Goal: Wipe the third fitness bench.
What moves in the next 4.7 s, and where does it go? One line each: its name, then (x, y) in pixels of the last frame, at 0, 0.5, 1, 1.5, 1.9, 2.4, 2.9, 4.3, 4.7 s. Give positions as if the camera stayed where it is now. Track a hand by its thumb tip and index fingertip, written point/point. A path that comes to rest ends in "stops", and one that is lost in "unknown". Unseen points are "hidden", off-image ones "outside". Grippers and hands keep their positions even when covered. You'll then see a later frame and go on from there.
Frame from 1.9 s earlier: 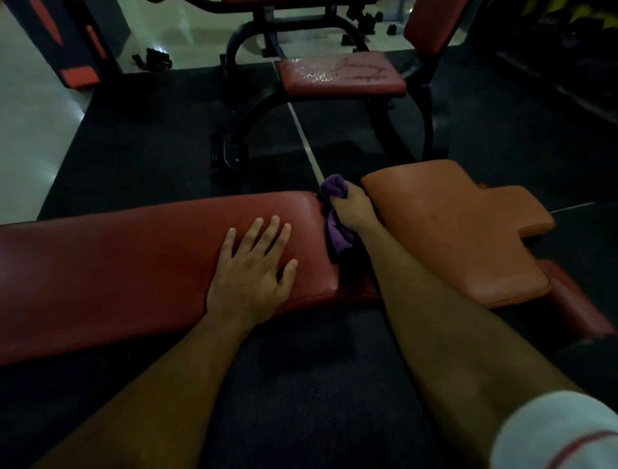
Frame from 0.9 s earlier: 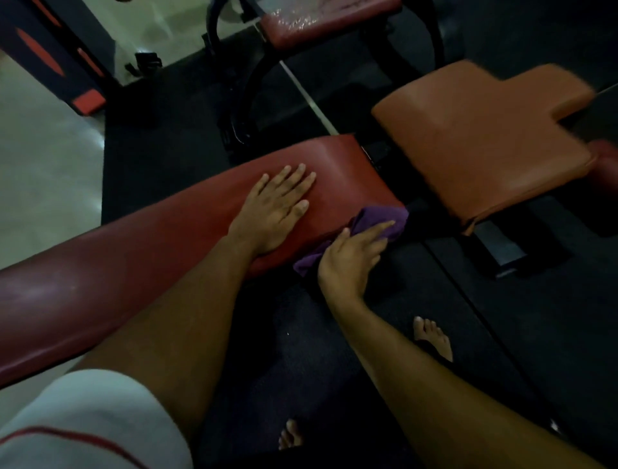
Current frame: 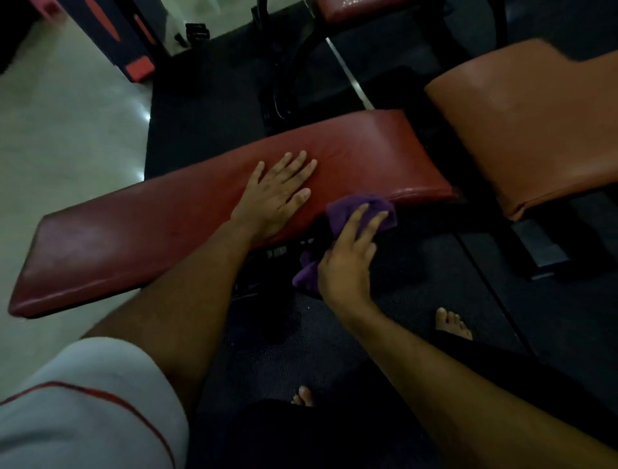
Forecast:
purple cleaning cloth: (343, 220) (338, 231) (240, 285) (390, 208) (290, 254) (280, 320) (280, 236) (167, 326) (399, 131)
left hand: (303, 190)/(309, 162) (247, 202)/(253, 175) (245, 200)/(253, 174) (245, 199)/(253, 173) (247, 202)/(251, 178) (159, 276)/(169, 236) (159, 235)/(165, 207) (162, 234)/(169, 206) (248, 193)/(240, 165)
right hand: (331, 249)/(363, 207) (332, 237)/(366, 208) (251, 296)/(268, 241) (369, 226)/(412, 207) (285, 281)/(306, 233) (290, 305)/(303, 266) (295, 231)/(335, 222) (164, 302)/(181, 261) (384, 89)/(399, 81)

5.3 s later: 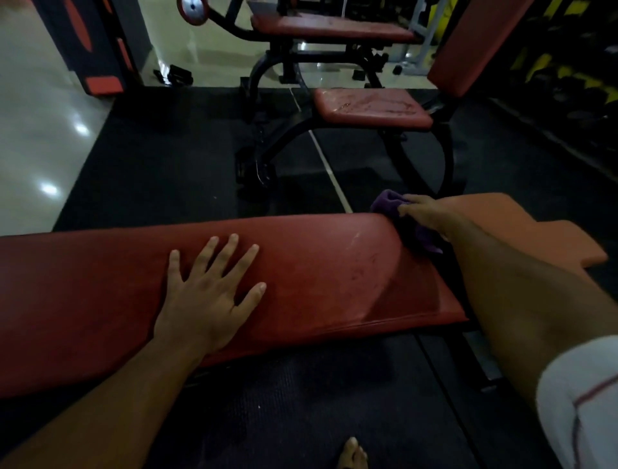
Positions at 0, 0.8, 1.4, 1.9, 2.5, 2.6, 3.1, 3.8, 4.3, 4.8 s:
purple cleaning cloth: (406, 219) (413, 227) (279, 209) (281, 206) (239, 208) (255, 207) (122, 206) (259, 203) (219, 240) (105, 216)
left hand: (258, 283)/(252, 242) (256, 281)/(251, 241) (258, 283)/(253, 243) (208, 292)/(214, 251) (205, 295)/(212, 254) (206, 295)/(212, 253) (205, 294)/(213, 255) (207, 296)/(214, 255) (12, 298)/(18, 263) (6, 299)/(12, 260)
right hand: (400, 213)/(394, 211) (383, 212)/(377, 215) (285, 210)/(292, 211) (280, 202)/(289, 214) (248, 210)/(257, 219) (265, 209)/(275, 218) (140, 198)/(153, 202) (262, 211)/(271, 201) (203, 273)/(210, 253) (107, 219)/(127, 224)

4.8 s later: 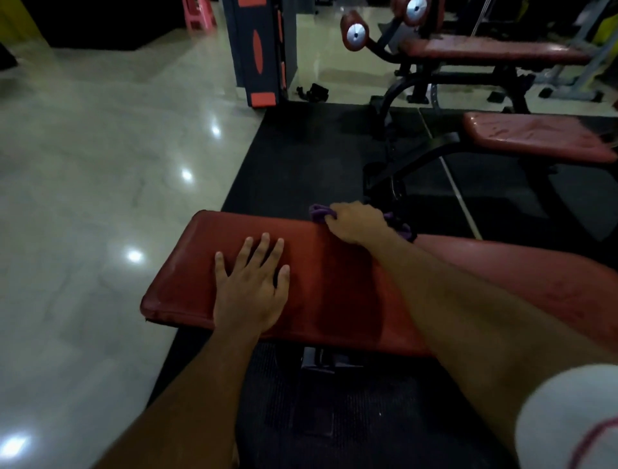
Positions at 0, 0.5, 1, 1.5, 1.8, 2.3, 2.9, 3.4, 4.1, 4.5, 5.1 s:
purple cleaning cloth: (323, 214) (326, 215) (295, 209) (263, 210) (280, 206) (188, 207) (236, 206) (418, 271) (480, 404) (427, 400) (305, 382)
left hand: (283, 266)/(277, 237) (283, 266)/(277, 237) (280, 267)/(275, 237) (282, 268)/(276, 239) (237, 274)/(234, 244) (230, 279)/(229, 247) (230, 282)/(230, 250) (238, 281)/(236, 250) (326, 306)/(343, 279) stops
right hand: (328, 217)/(335, 222) (321, 218)/(326, 222) (304, 215)/(309, 220) (270, 211)/(276, 214) (288, 209)/(295, 215) (195, 203)/(205, 209) (237, 207)/(242, 211) (413, 230)/(415, 228) (521, 439)/(538, 435) (466, 377)/(465, 373) (332, 346)/(352, 344)

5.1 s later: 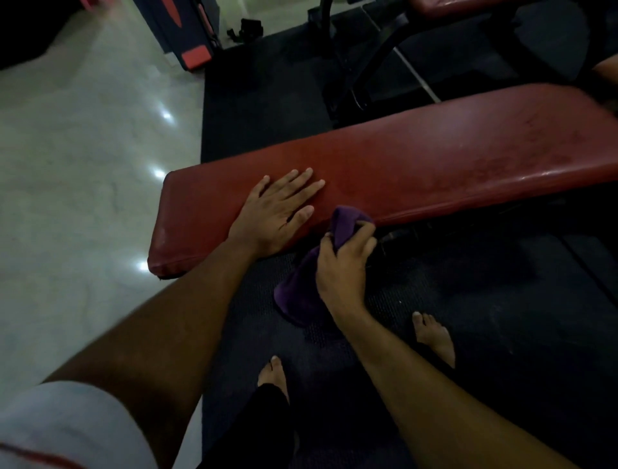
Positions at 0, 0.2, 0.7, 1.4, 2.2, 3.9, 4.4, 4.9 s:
purple cleaning cloth: (311, 273) (329, 284) (265, 266) (324, 258) (311, 267) (193, 203) (148, 212) (146, 211)
left hand: (307, 206)/(317, 180) (308, 205)/(318, 179) (219, 206)/(228, 182) (211, 210)/(219, 185) (233, 265)/(206, 240) (161, 264)/(145, 240) (239, 259)/(228, 226) (229, 273)/(224, 237)
right hand: (324, 236)/(342, 229) (359, 234)/(374, 228) (275, 246)/(297, 241) (339, 234)/(357, 225) (309, 230)/(312, 200) (169, 177)/(147, 173) (147, 210)/(149, 211) (151, 211)/(146, 211)

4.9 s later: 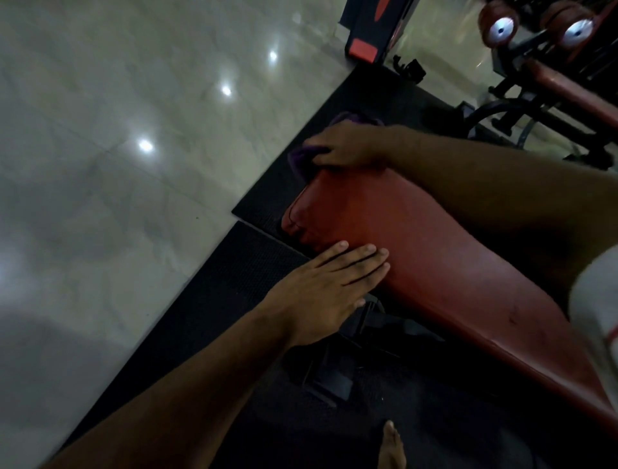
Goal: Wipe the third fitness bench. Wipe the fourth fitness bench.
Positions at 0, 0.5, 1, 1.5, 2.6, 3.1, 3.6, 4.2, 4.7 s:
purple cleaning cloth: (305, 159) (275, 200) (343, 162) outside hidden hidden outside outside outside
left hand: (361, 294)/(382, 258) (359, 294)/(380, 259) (366, 292)/(378, 260) outside outside outside outside outside outside
right hand: (312, 164)/(302, 157) (300, 184)/(294, 167) (358, 172)/(355, 151) outside unknown

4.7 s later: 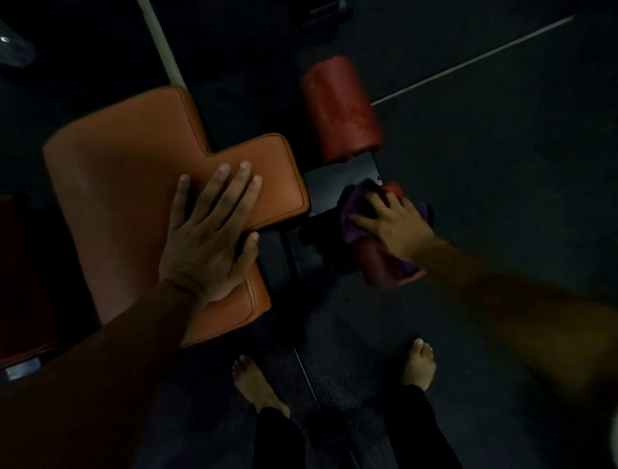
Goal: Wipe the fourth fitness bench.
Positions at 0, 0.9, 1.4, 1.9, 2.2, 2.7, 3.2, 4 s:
purple cleaning cloth: (365, 211) (420, 275) (400, 235) (389, 234) (399, 269) (414, 266) (406, 222) (388, 286)
left hand: (251, 228)/(247, 175) (248, 229)/(247, 176) (325, 199)/(319, 157) (320, 201)/(315, 164) (321, 201)/(317, 161) (314, 193)/(315, 156) (313, 196)/(303, 185) (314, 196)/(310, 176)
right hand: (374, 236)/(354, 211) (380, 293)/(362, 280) (397, 214)/(407, 192) (406, 192)/(407, 197) (409, 245)/(416, 234) (422, 223)/(420, 216) (405, 187)/(401, 185) (383, 309)/(393, 275)

